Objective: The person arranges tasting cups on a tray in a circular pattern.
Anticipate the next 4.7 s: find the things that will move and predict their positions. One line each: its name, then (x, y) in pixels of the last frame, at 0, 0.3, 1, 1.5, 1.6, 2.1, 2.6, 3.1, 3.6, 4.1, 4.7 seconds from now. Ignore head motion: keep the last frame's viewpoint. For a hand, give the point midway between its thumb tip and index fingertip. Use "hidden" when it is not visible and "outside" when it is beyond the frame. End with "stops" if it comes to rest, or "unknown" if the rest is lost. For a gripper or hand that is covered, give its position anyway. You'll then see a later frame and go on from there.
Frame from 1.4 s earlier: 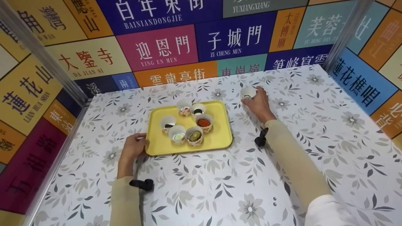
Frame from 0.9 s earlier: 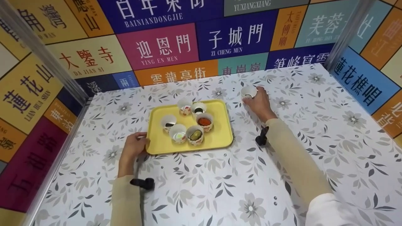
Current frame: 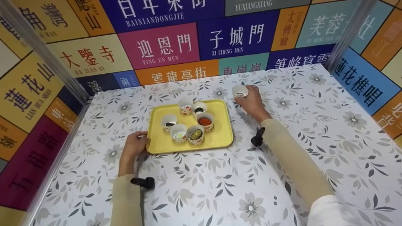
small white paper tasting cup: (240, 92) (234, 92) (217, 89) (203, 90) (199, 91) (187, 98) (179, 101) (172, 102) (171, 104) (170, 105) (171, 108)
right hand: (244, 90) (238, 89) (221, 87) (206, 87) (203, 88) (190, 95) (182, 98) (176, 99) (175, 101) (174, 102) (176, 106)

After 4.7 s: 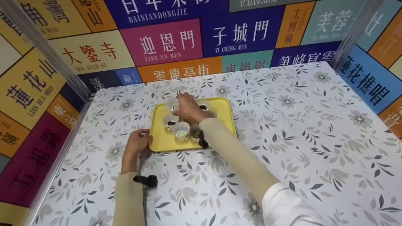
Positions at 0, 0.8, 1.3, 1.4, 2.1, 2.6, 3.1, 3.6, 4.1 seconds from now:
left hand: (155, 131) (155, 131) (155, 131) (155, 131) (151, 124) (145, 108) (145, 100) (147, 100) (152, 97)
right hand: (179, 104) (181, 103) (186, 99) (189, 99) (216, 94) (240, 87) (266, 74) (276, 69) (279, 71)

